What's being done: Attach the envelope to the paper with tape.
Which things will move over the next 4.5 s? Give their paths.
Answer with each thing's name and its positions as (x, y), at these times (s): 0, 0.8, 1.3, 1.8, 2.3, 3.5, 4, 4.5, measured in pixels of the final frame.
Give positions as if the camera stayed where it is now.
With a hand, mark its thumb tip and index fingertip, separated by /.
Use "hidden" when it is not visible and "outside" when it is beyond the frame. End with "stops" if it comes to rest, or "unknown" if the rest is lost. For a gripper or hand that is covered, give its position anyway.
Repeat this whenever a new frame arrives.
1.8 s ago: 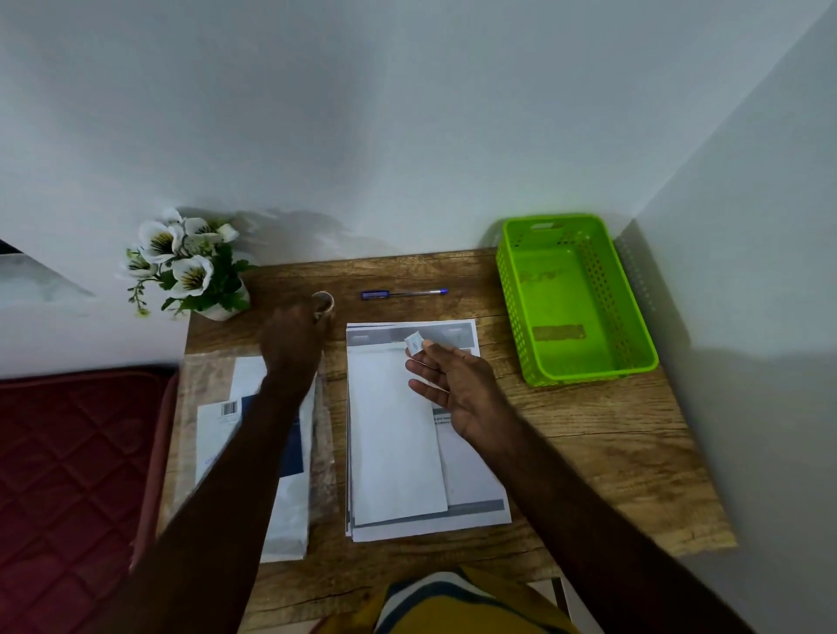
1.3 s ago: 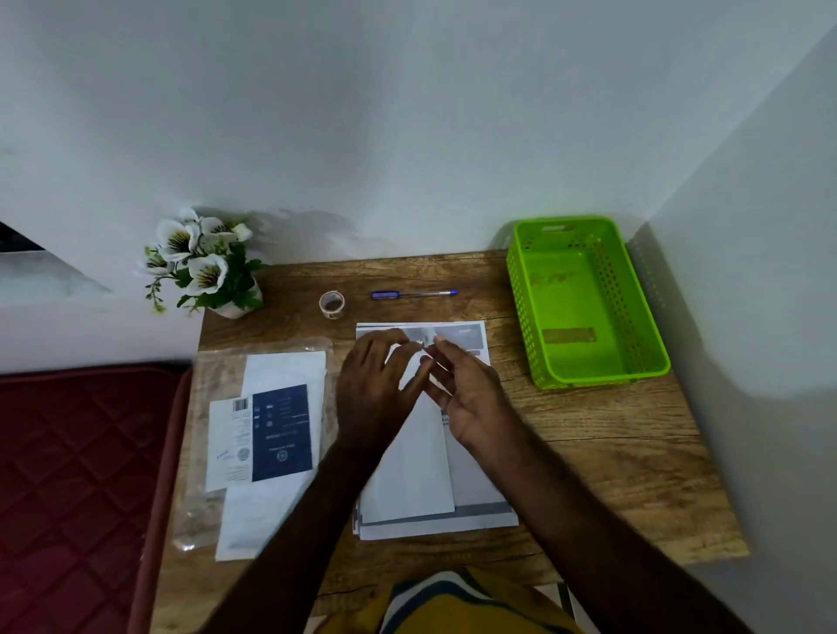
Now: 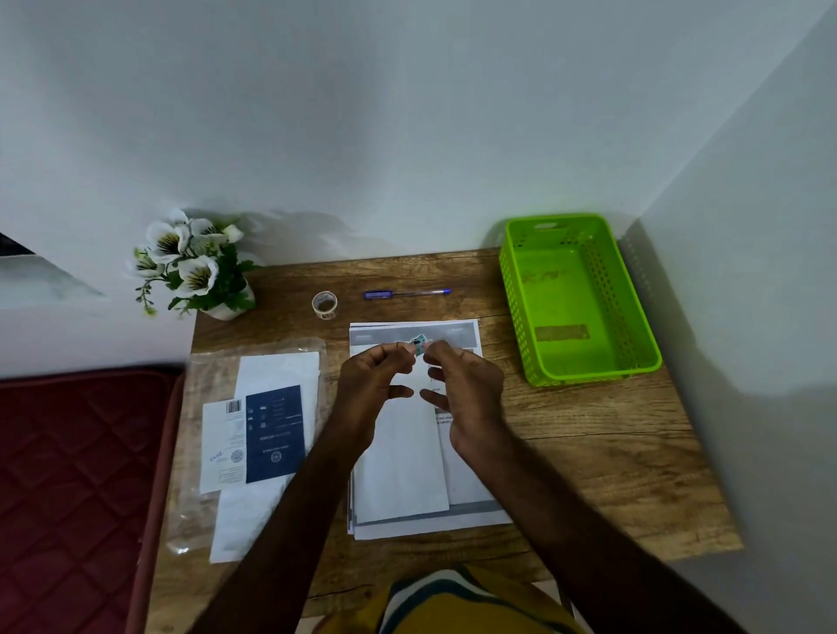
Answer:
small teal postage stamp: (418, 344) (426, 363) (419, 352) hidden hidden (417, 351) stops
right hand: (428, 343)/(429, 350) (431, 362)/(433, 372) (421, 348)/(428, 367) (418, 345)/(432, 363) (421, 346)/(439, 362) (408, 359)/(445, 354) (431, 338)/(443, 358) (419, 349)/(442, 357)

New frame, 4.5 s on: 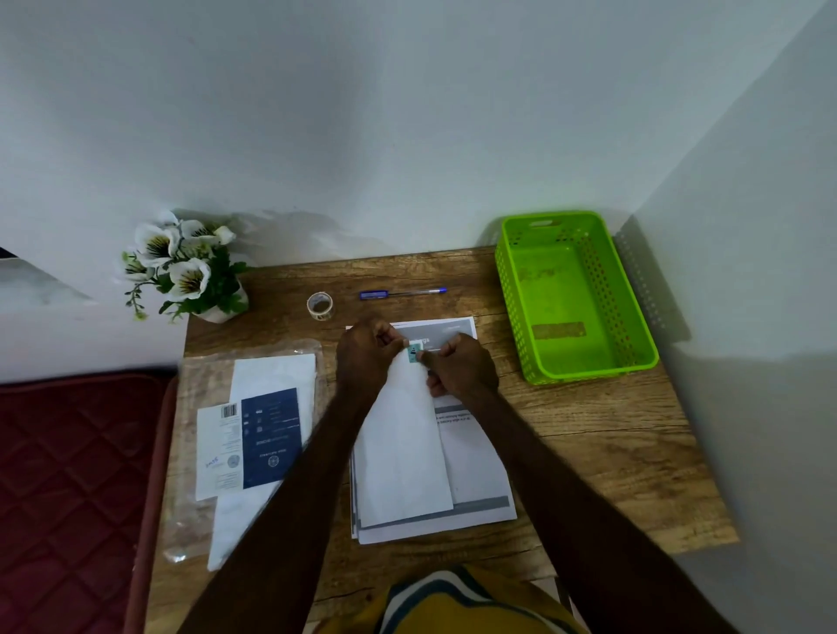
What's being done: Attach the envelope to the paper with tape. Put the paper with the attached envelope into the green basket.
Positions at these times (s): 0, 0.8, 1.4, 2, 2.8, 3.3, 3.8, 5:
small teal postage stamp: (415, 353) (415, 353) (425, 346) (428, 345) (427, 341) (433, 341) (434, 324) hidden
long white envelope: (400, 435) (397, 436) (398, 428) (399, 429) (408, 428) (412, 427) (424, 414) (563, 315)
left hand: (405, 341)/(399, 341) (372, 351)/(354, 343) (374, 334)/(371, 336) (370, 333)/(369, 338) (356, 335)/(362, 338) (361, 338)/(367, 339) (362, 329)/(373, 334) (359, 338)/(367, 338)
right hand: (416, 350)/(439, 357) (420, 363)/(439, 358) (422, 338)/(425, 355) (418, 349)/(414, 358) (432, 442)/(426, 426) (440, 441)/(434, 428) (454, 425)/(448, 416) (551, 307)/(549, 295)

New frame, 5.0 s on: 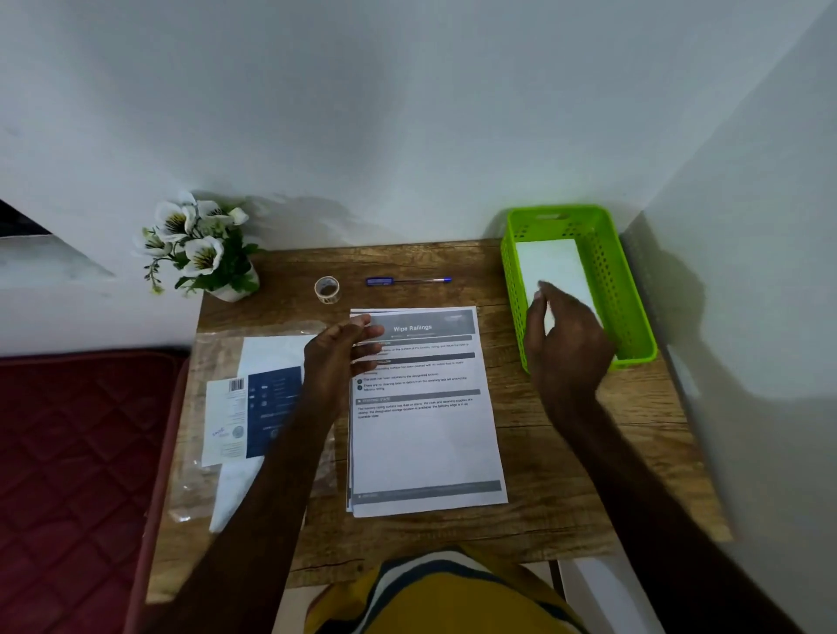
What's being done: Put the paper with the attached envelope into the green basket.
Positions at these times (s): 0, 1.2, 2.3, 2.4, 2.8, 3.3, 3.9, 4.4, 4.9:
printed paper sheet: (424, 405) (422, 403) (416, 402) (417, 401) (417, 400) (408, 411) (417, 405) (418, 404) (413, 371)
left hand: (361, 320)/(370, 321) (386, 348)/(382, 298) (389, 361)/(386, 337) (377, 364)/(387, 336) (387, 380)/(386, 345) (388, 377)/(386, 345) (397, 376)/(382, 324) (395, 376)/(381, 325) (371, 338)/(378, 324)
right hand: (548, 295)/(548, 284) (432, 355)/(438, 315) (436, 351)/(431, 333) (436, 357)/(429, 337) (434, 372)/(428, 342) (405, 374)/(408, 342) (442, 369)/(441, 327) (434, 372)/(429, 322) (443, 326)/(432, 318)

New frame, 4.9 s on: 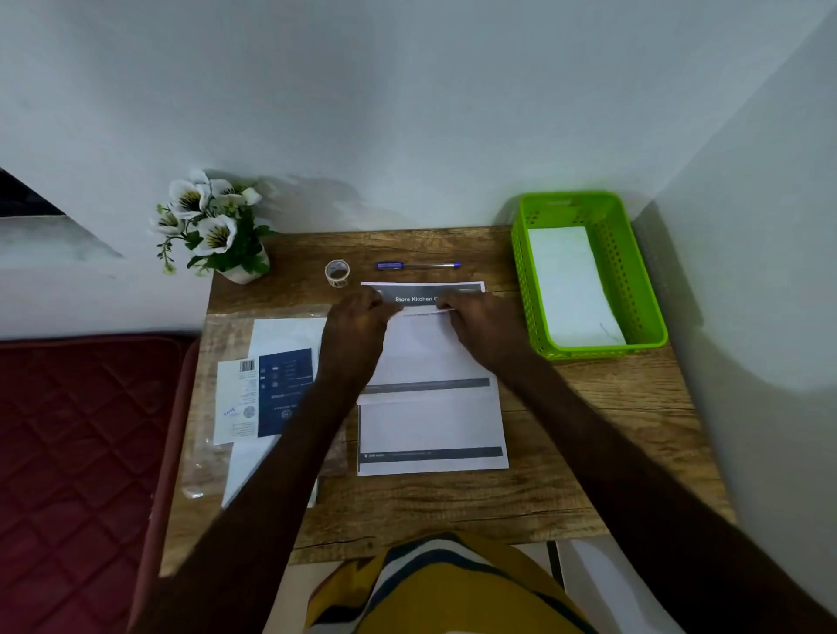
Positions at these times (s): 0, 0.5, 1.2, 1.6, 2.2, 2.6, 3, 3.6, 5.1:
printed paper sheet: (424, 354) (422, 354) (423, 351) (425, 352) (423, 354) (424, 351) (421, 330) stops
left hand: (382, 321)/(389, 307) (399, 353)/(395, 316) (397, 348)/(391, 315) (403, 346)/(390, 310) (409, 349)/(401, 302) (408, 349)/(396, 303) (392, 322)/(396, 309) (399, 354)/(396, 320) (396, 344)/(377, 310)
right hand: (454, 310)/(443, 302) (450, 354)/(439, 322) (448, 341)/(455, 307) (449, 342)/(449, 304) (447, 354)/(429, 302) (448, 351)/(435, 298) (450, 305)/(446, 301) (449, 353)/(443, 321) (446, 346)/(466, 306)

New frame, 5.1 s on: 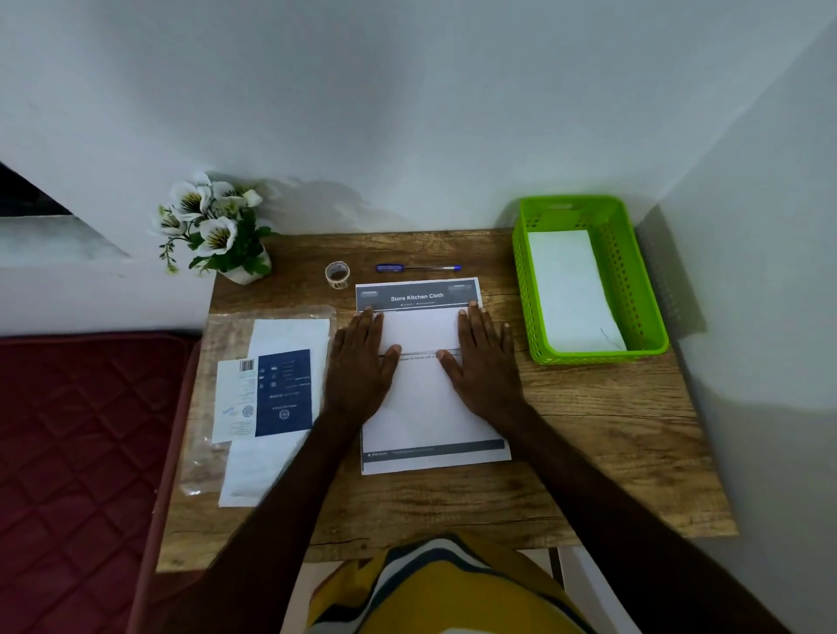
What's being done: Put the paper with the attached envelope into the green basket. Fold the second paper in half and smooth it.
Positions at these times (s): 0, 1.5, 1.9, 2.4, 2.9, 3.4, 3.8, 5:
long white envelope: (276, 409) (276, 410) (270, 426) (245, 456) (261, 403) (315, 368) (303, 362) (318, 363)
left hand: (394, 346)/(375, 312) (254, 362)/(253, 338) (258, 365)/(259, 339) (270, 367)/(268, 346) (256, 330)/(278, 367) (254, 343)/(254, 340) (239, 340)/(230, 338) (391, 410)/(359, 369)
right hand: (443, 349)/(465, 310) (290, 478)/(294, 469) (295, 445)/(299, 445) (300, 428)/(300, 426) (348, 342)/(339, 340) (383, 369)/(391, 358) (370, 373)/(393, 349) (403, 373)/(421, 369)

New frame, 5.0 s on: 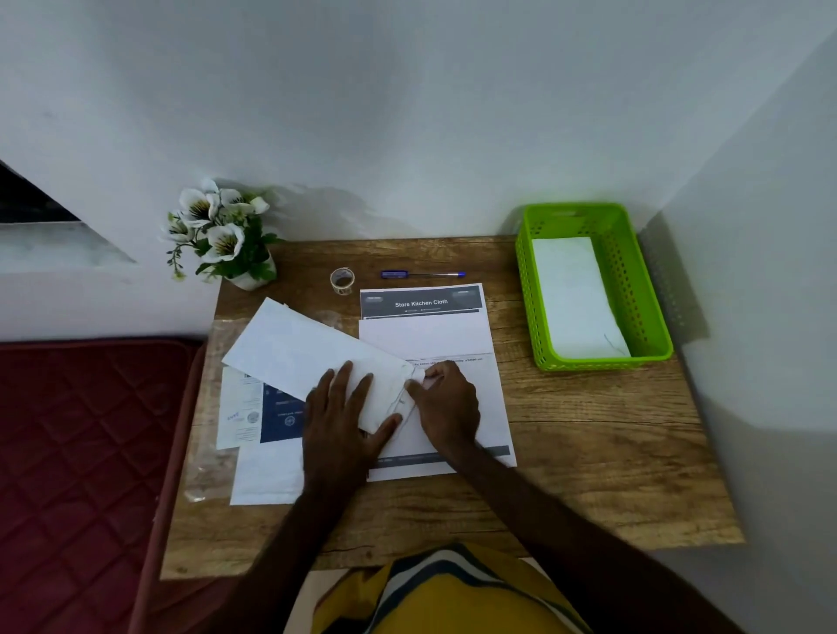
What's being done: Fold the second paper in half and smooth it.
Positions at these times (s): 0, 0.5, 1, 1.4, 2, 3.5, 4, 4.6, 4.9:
printed paper sheet: (425, 336) (425, 336) (423, 334) (416, 336) (440, 317) (477, 403) (474, 405) stops
left hand: (396, 416)/(364, 374) (399, 414)/(366, 371) (399, 414)/(366, 370) (399, 413)/(366, 371) (399, 413)/(366, 371) (391, 407)/(378, 394) (381, 406)/(377, 405) (373, 422)/(368, 419) (377, 393)/(368, 396)
right hand: (408, 379)/(426, 375) (448, 348)/(498, 337) (447, 337)/(490, 329) (447, 339)/(470, 340) (478, 315)/(485, 321) (533, 396)/(540, 384) (528, 395)/(536, 387) stops

